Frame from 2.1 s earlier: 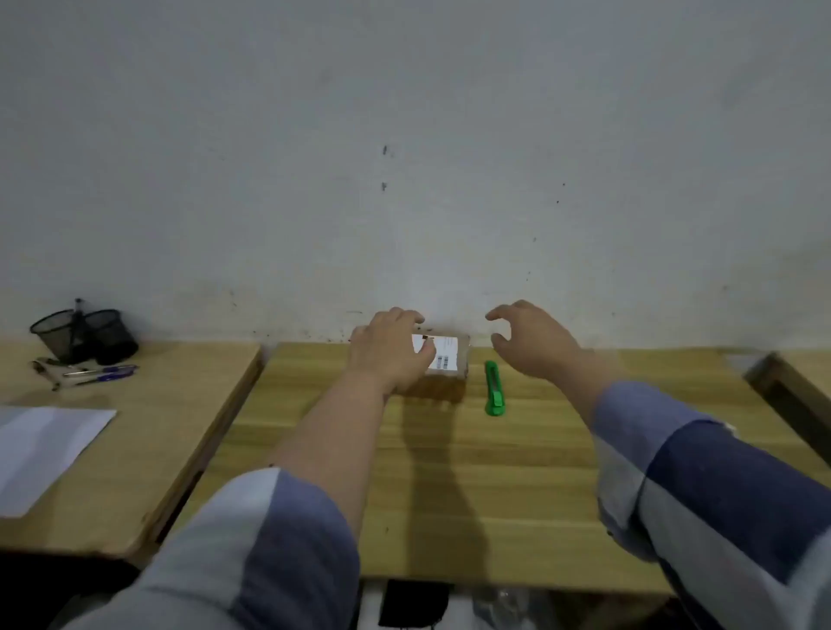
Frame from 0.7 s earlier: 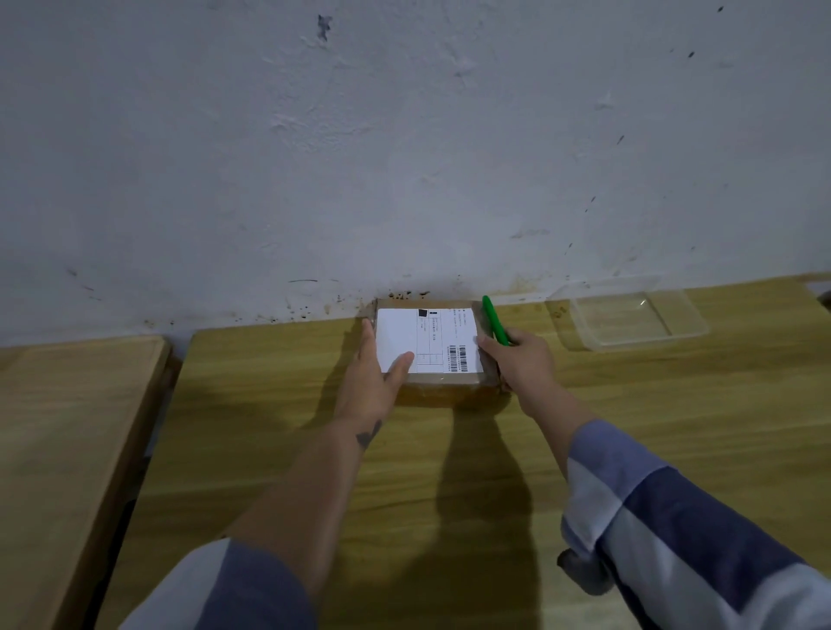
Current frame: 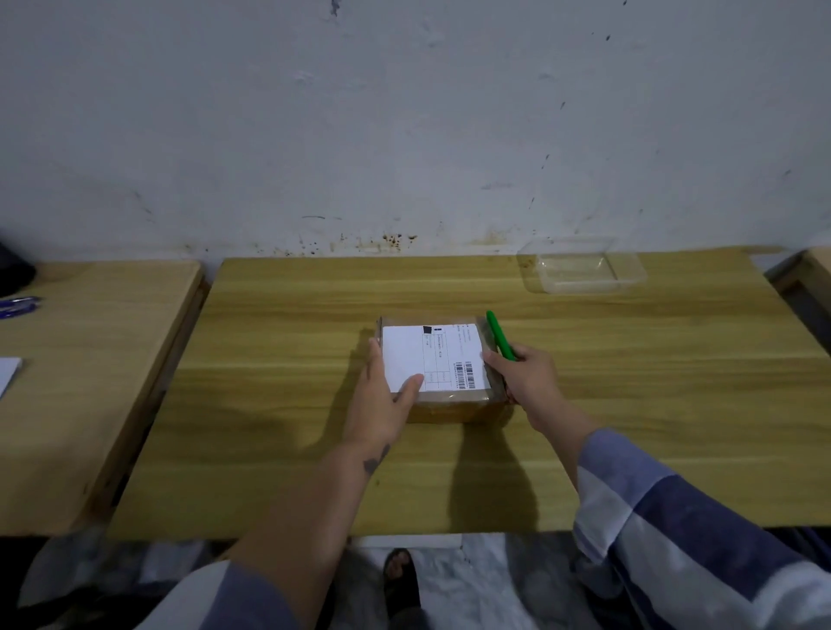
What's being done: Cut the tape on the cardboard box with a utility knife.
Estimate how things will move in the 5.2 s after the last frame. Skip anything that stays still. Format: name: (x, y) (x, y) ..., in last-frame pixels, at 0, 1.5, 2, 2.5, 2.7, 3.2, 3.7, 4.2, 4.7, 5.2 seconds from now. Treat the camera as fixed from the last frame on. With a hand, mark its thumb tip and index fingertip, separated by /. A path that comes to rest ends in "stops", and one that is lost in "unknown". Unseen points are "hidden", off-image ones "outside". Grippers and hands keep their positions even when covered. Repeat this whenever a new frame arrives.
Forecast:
green utility knife: (501, 340) (516, 359) (518, 361) (514, 354) (517, 352) (517, 363) (518, 384) (525, 409) (550, 447) (537, 416)
left hand: (417, 372)/(369, 332) (460, 379)/(422, 325) (459, 379)/(421, 325) (459, 378)/(421, 324) (459, 378)/(421, 324) (461, 381)/(422, 326) (463, 380)/(423, 325) (464, 382)/(423, 328) (466, 383)/(425, 327) (468, 393)/(426, 327)
right hand: (484, 352)/(490, 343) (520, 373)/(521, 336) (525, 374)/(524, 337) (524, 366)/(516, 334) (528, 358)/(517, 332) (528, 381)/(518, 342) (529, 400)/(517, 364) (537, 421)/(523, 383) (558, 459)/(543, 412) (534, 432)/(539, 405)

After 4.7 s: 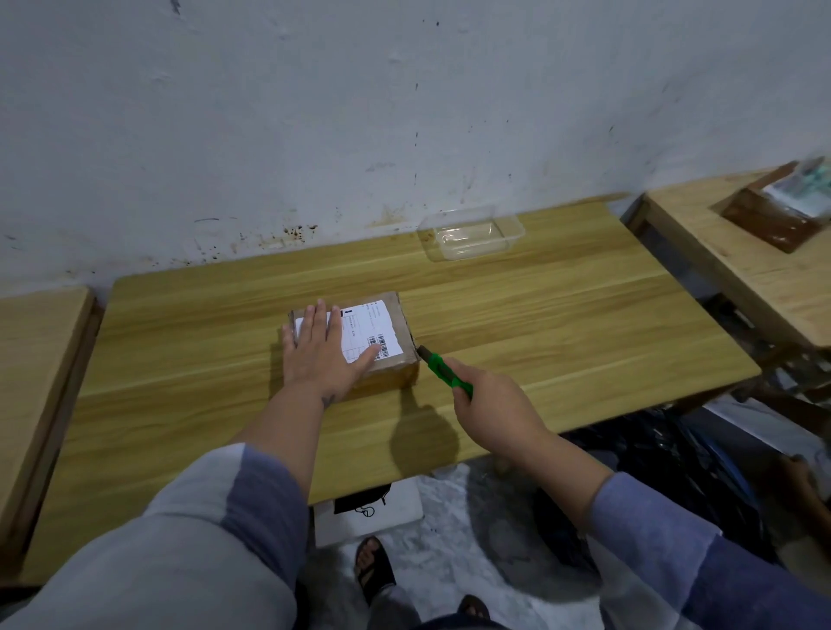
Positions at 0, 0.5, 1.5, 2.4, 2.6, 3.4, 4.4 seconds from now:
cardboard box with shipping label: (353, 340) (353, 340) (343, 302) stops
green utility knife: (448, 374) (438, 354) (413, 283) (414, 298) (414, 311) (402, 304) (402, 311)
left hand: (377, 343)/(333, 302) (378, 350)/(334, 302) (355, 298)/(334, 251) (356, 318)/(307, 285) (360, 307)/(335, 273) (368, 310)/(347, 276) (368, 311)/(348, 276)
right hand: (457, 383)/(442, 350) (438, 369)/(442, 348) (400, 299)/(410, 289) (410, 295)/(410, 290) (413, 310)/(414, 297) (402, 299)/(404, 277) (409, 315)/(405, 291)

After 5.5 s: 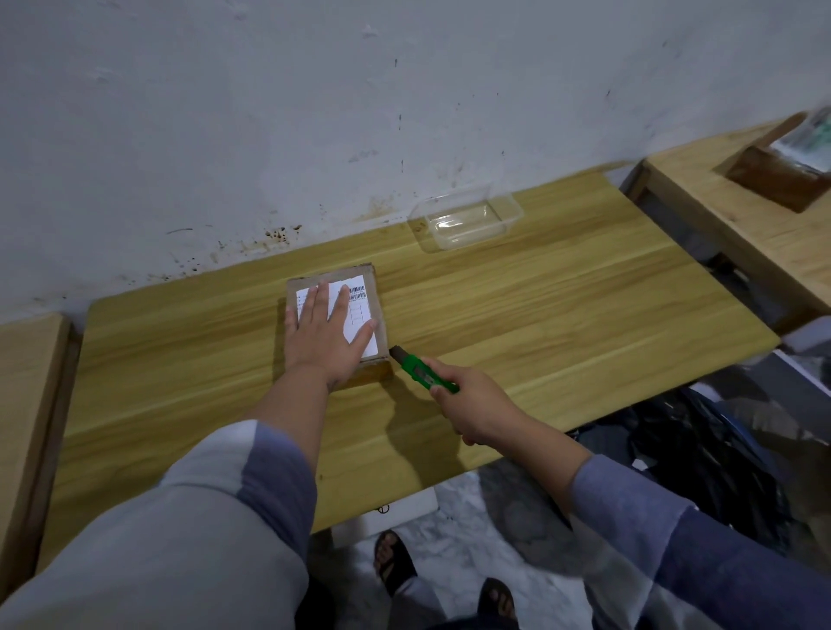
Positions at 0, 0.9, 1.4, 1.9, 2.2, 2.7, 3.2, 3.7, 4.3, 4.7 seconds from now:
green utility knife: (426, 374) (382, 308) (376, 329) (354, 340) (346, 339) (364, 338) (367, 333) (373, 329) (416, 317) (449, 290)
left hand: (369, 319)/(342, 284) (349, 366)/(305, 304) (352, 353)/(303, 297) (341, 365)/(303, 299) (339, 365)/(303, 299) (341, 365)/(303, 300) (340, 365)/(303, 300) (339, 363)/(303, 300) (340, 362)/(304, 298) (351, 359)/(304, 298)
right hand: (436, 381)/(419, 350) (377, 313)/(373, 306) (382, 337)/(374, 319) (369, 327)/(349, 315) (366, 326)/(334, 314) (381, 329)/(360, 315) (383, 317)/(360, 308) (401, 308)/(367, 299) (453, 307)/(420, 297) (456, 295)/(453, 283)

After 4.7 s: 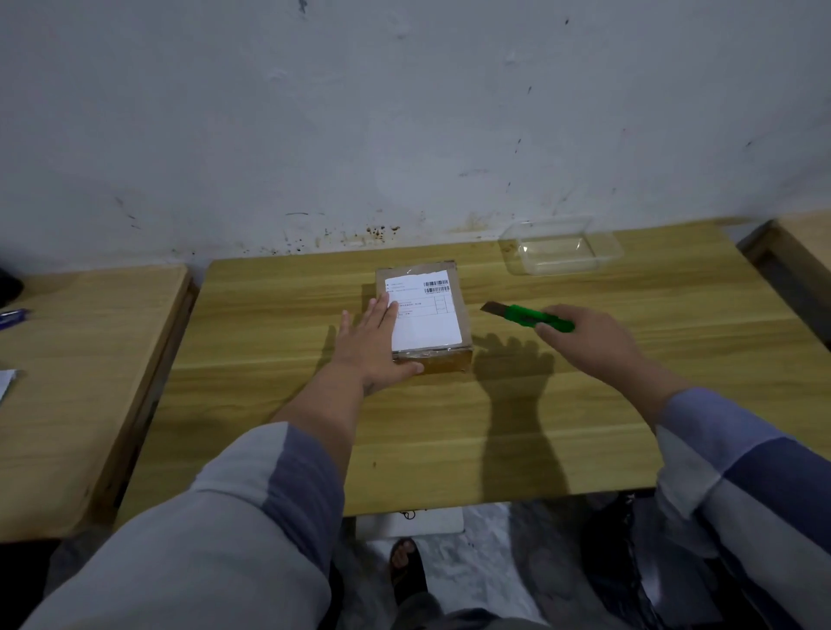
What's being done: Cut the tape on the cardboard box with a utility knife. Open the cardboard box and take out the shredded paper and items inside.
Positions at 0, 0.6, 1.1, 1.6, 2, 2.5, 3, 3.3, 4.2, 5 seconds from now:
cardboard box with shipping label: (423, 313) (423, 313) (423, 313) (423, 313) (420, 314) (409, 322) (410, 336) (414, 343) (420, 348) (418, 328)
green utility knife: (532, 317) (515, 316) (486, 289) (480, 259) (484, 278) stops
left hand: (424, 362)/(393, 296) (439, 300)/(415, 266) (436, 301)/(416, 267) (435, 301)/(416, 267) (430, 305)/(378, 273) (407, 310)/(383, 280) (394, 375)/(350, 317) (395, 385)/(355, 331) (377, 338)/(362, 316) (336, 258)/(339, 217)
right hand: (542, 324)/(539, 311) (507, 320)/(520, 302) (482, 290)/(489, 289) (467, 258)/(475, 249) (423, 272)/(412, 262) (447, 296)/(448, 280) (451, 341)/(463, 322) (418, 379)/(410, 356) (482, 327)/(487, 296) (494, 239)/(478, 211)

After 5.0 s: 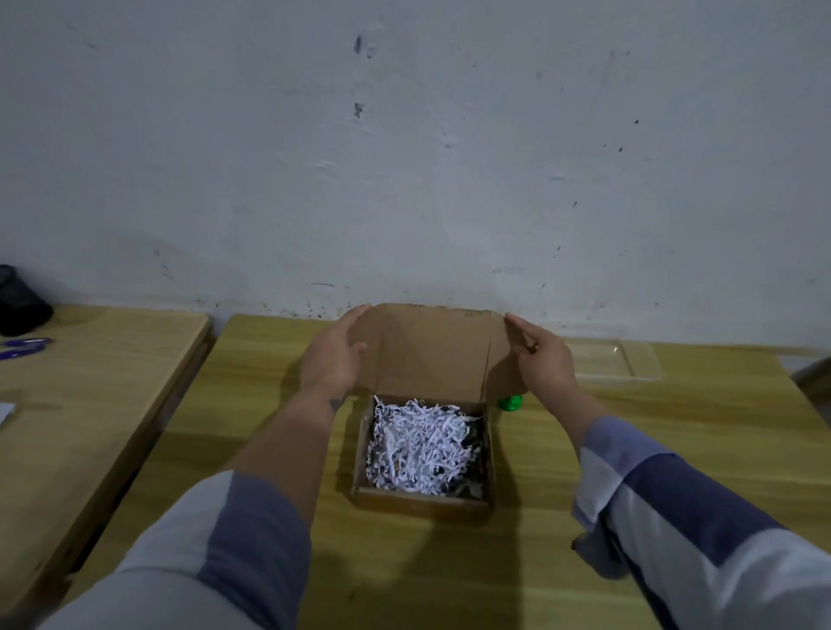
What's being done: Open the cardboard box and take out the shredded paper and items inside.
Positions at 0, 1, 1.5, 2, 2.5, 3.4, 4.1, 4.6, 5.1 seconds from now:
bunch of white shredded paper: (421, 447) (421, 444) (429, 450) (428, 453) (462, 390) (726, 512) (715, 530) stops
left hand: (355, 341)/(364, 300) (419, 464)/(421, 395) (410, 486)/(428, 407) (414, 479)/(421, 425) (449, 427)/(465, 384) (731, 554)/(720, 466) (728, 535)/(717, 506) (687, 509)/(688, 493) (682, 508)/(675, 502)
right hand: (524, 346)/(510, 312) (439, 445)/(433, 406) (428, 462)/(436, 420) (434, 451)/(434, 426) (459, 418)/(465, 369) (758, 547)/(743, 487) (754, 543)/(731, 524) (795, 530)/(779, 520) (774, 511)/(769, 505)

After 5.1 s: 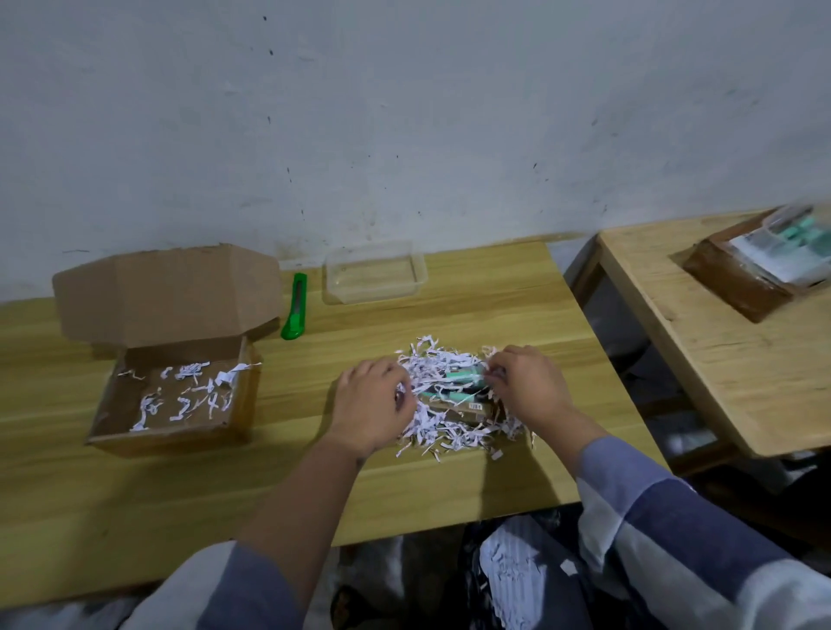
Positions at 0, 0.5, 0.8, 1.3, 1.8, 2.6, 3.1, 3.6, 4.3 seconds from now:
mint green item on brown card: (461, 377) (462, 378) (462, 379) (462, 344) (461, 367) (504, 306) (509, 317) stops
mint green item on brown card: (456, 404) (456, 404) (456, 404) (456, 404) (456, 404) (456, 404) (456, 404) (448, 406) (440, 349)
left hand: (408, 387)/(411, 384) (439, 384)/(438, 368) (434, 393)/(420, 366) (435, 396)/(420, 367) (453, 381)/(455, 349) (449, 394)/(447, 379) (438, 390)/(441, 375) (403, 408)/(415, 382) (455, 378)/(447, 362)
right hand: (485, 372)/(488, 369) (469, 378)/(449, 377) (473, 384)/(456, 362) (458, 357)/(470, 297) (466, 383)/(457, 324) (496, 305)/(512, 305) (456, 371)/(453, 367) (456, 417)/(456, 395) (438, 357)/(439, 335)

